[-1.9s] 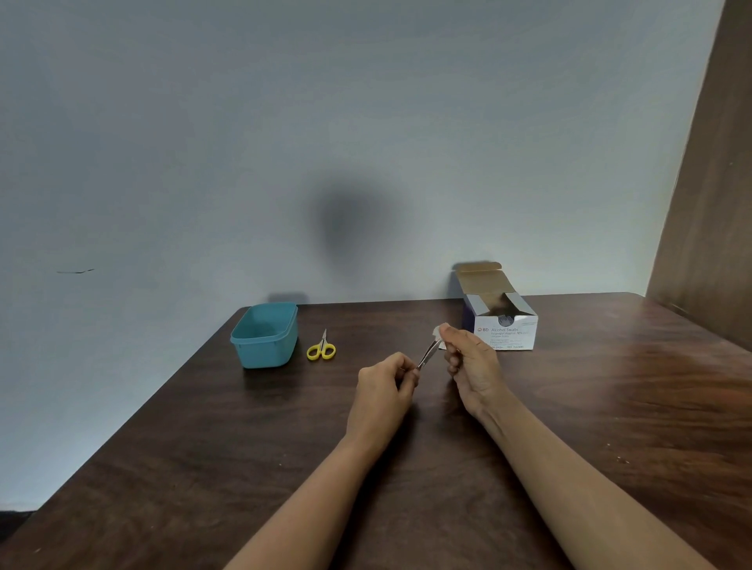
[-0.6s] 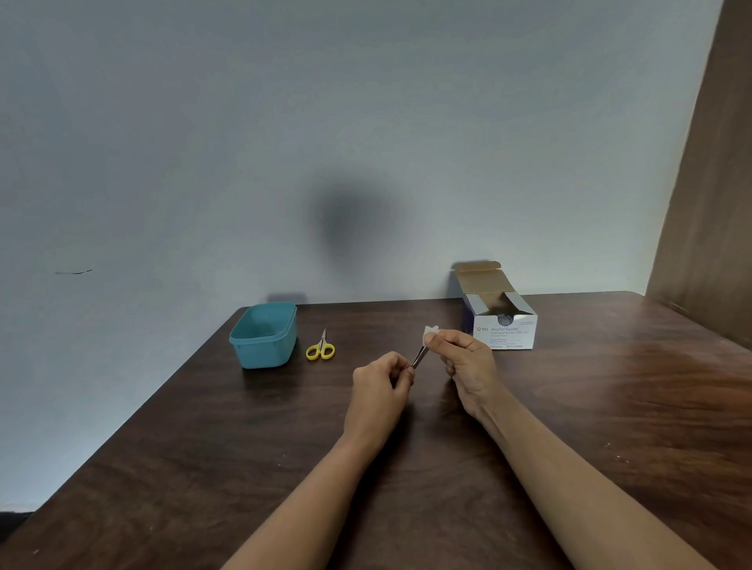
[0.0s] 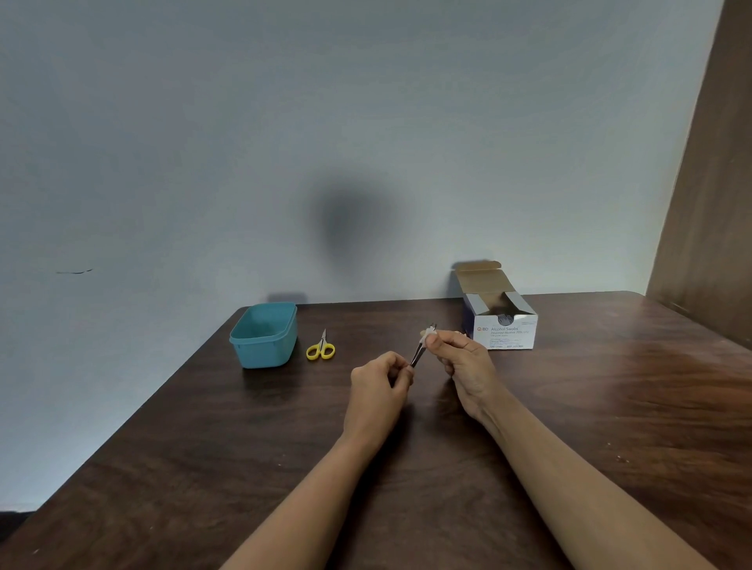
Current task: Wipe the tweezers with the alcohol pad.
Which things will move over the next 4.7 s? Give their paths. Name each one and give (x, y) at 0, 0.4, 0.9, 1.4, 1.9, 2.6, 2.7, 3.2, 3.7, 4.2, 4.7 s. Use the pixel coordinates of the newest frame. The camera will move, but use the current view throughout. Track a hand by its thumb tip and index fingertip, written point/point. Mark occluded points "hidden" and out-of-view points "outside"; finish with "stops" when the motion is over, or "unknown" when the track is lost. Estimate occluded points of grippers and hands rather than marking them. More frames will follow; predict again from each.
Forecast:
white alcohol pad: (427, 335) (425, 336) (418, 346) (403, 357) (422, 342) (413, 347) (408, 352) (411, 347) (410, 349) (415, 345) (444, 329)
right hand: (426, 341)/(421, 336) (422, 338)/(422, 337) (414, 345)/(410, 350) (398, 358)/(400, 364) (418, 336)/(416, 346) (409, 342)/(407, 360) (402, 349)/(402, 362) (407, 350)/(408, 353) (406, 349)/(403, 363) (412, 344)/(409, 350) (438, 330)/(441, 331)

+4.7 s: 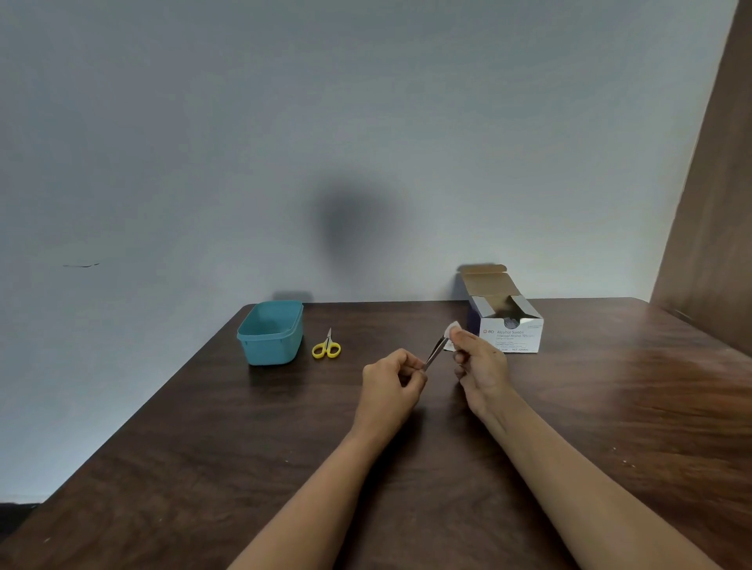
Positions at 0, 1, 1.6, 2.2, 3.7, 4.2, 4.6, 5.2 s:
metal tweezers: (436, 351) (420, 339) (416, 333) (417, 334) (404, 346) (394, 343) (383, 340) (386, 340)
white alcohol pad: (451, 330) (420, 347) (435, 334) (415, 349) (414, 369) (406, 375) (406, 368) (407, 365)
left hand: (422, 371)/(425, 369) (417, 371)/(417, 370) (417, 365)/(412, 363) (419, 365)/(414, 365) (404, 348)/(412, 348) (394, 342)/(401, 343) (383, 340)/(385, 338) (384, 339)/(388, 337)
right hand: (445, 331)/(448, 332) (417, 346)/(416, 354) (436, 339)/(435, 335) (418, 349)/(414, 347) (407, 361)/(410, 382) (400, 366)/(404, 386) (401, 368)/(403, 377) (408, 361)/(404, 358)

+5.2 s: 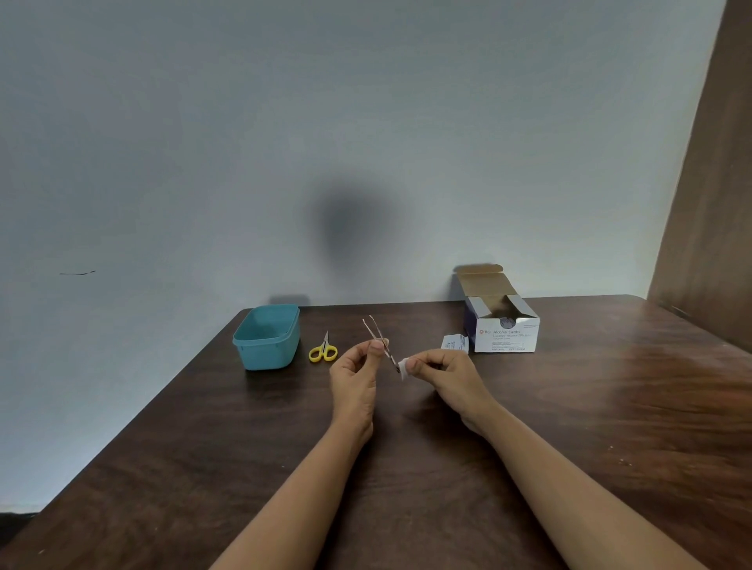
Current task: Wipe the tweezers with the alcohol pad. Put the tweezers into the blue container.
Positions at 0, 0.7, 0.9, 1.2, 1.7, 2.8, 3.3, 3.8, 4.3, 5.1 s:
metal tweezers: (382, 343) (387, 345) (388, 345) (387, 343) (407, 336) (428, 331) (426, 336) (425, 338) (335, 295) hidden
white alcohol pad: (403, 368) (402, 371) (401, 371) (394, 372) (405, 349) (422, 337) (441, 319) (443, 317) (408, 307) (362, 328)
left hand: (380, 342)/(383, 340) (385, 345)/(389, 342) (385, 345)/(389, 342) (386, 345)/(388, 342) (392, 345)/(397, 341) (414, 360)/(418, 363) (413, 362)/(417, 365) (412, 364)/(415, 367) (323, 315)/(328, 324) (251, 315)/(249, 312)
right hand: (404, 364)/(400, 360) (405, 364)/(398, 364) (406, 365)/(398, 364) (389, 378)/(391, 371) (402, 346)/(398, 355) (418, 335)/(414, 337) (436, 320)/(438, 327) (442, 313)/(441, 320) (406, 304)/(409, 307) (361, 320)/(361, 327)

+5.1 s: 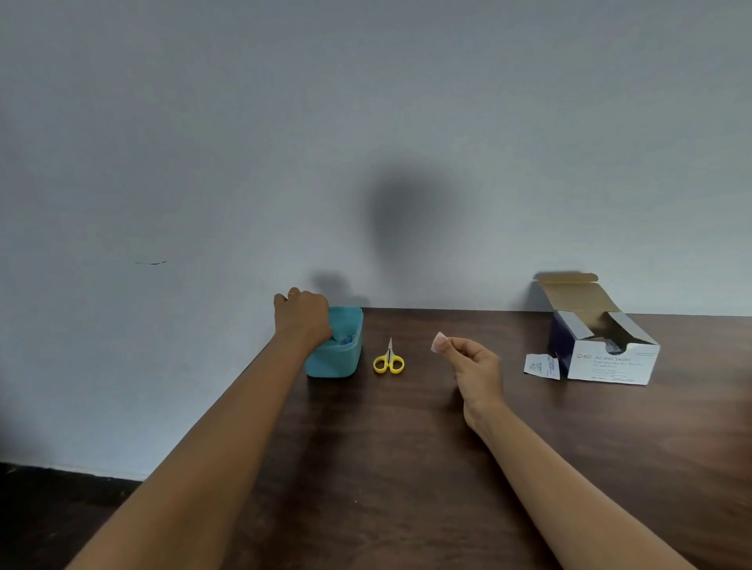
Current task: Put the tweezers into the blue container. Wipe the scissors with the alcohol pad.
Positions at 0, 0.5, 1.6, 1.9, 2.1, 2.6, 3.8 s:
white alcohol pad: (438, 342) (437, 342) (463, 334) (462, 346) (470, 359) (482, 357) (498, 355)
yellow-handled scissors: (389, 360) (389, 360) (422, 350) (436, 344) (465, 355) (447, 353) (460, 344)
left hand: (315, 318)/(313, 314) (313, 318)/(316, 310) (414, 344)/(411, 355) (423, 353)/(431, 353) (442, 356)/(459, 358) (386, 345)/(413, 353) (486, 360)/(491, 367)
right hand: (437, 333)/(436, 340) (436, 334)/(435, 340) (461, 331)/(462, 335) (461, 343)/(460, 347) (466, 359)/(462, 361) (475, 359)/(474, 362) (491, 356)/(492, 354)

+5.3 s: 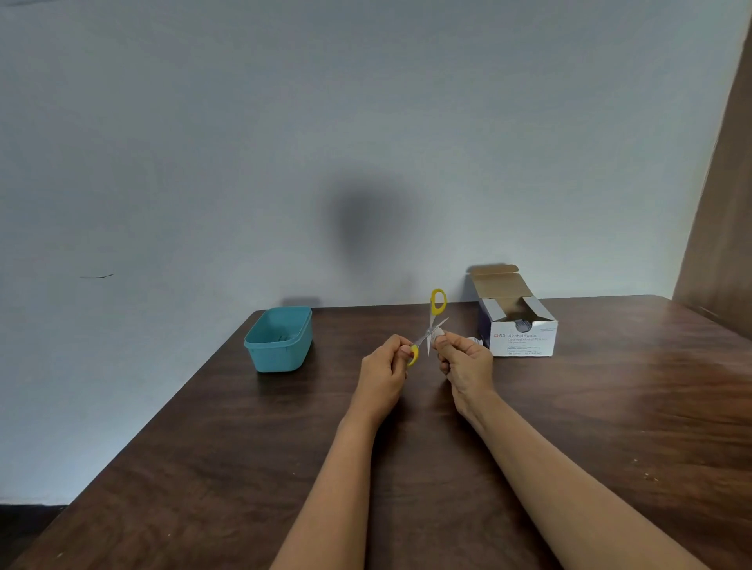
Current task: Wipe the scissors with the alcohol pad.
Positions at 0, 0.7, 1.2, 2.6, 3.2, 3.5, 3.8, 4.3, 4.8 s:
white alcohol pad: (437, 335) (436, 333) (433, 330) (448, 330) (450, 325) (457, 326) (460, 323) (428, 339) (426, 339)
left hand: (406, 344)/(414, 356) (406, 346)/(412, 359) (410, 349)/(415, 359) (426, 356)/(428, 363) (422, 354)/(421, 364) (423, 356)/(423, 364) (415, 351)/(417, 361) (400, 342)/(408, 349) (397, 341)/(404, 347)
right hand: (434, 339)/(431, 333) (434, 336)/(431, 332) (430, 334)/(435, 333) (447, 326)/(448, 337) (444, 331)/(446, 333) (448, 330)/(452, 331) (451, 329)/(454, 329) (427, 341)/(426, 342) (427, 342)/(422, 342)

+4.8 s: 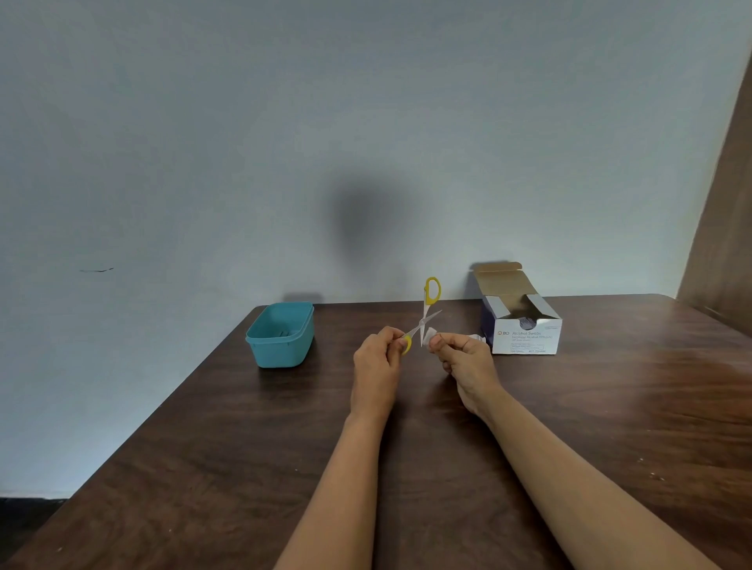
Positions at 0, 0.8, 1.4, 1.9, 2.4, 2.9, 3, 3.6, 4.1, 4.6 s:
white alcohol pad: (429, 336) (429, 333) (429, 334) (430, 335) (425, 341) (422, 344) (424, 342) (420, 345) (455, 325) (461, 325)
yellow-handled scissors: (423, 320) (431, 325) (431, 326) (432, 327) (430, 327) (424, 326) (425, 324) (422, 323) (425, 324) (435, 334)
right hand: (430, 339)/(426, 338) (428, 332)/(426, 335) (428, 335)/(427, 336) (430, 335)/(427, 336) (424, 340)/(422, 343) (419, 342)/(418, 347) (422, 342)/(418, 345) (418, 344)/(417, 348) (450, 330)/(449, 329) (455, 326)/(455, 321)

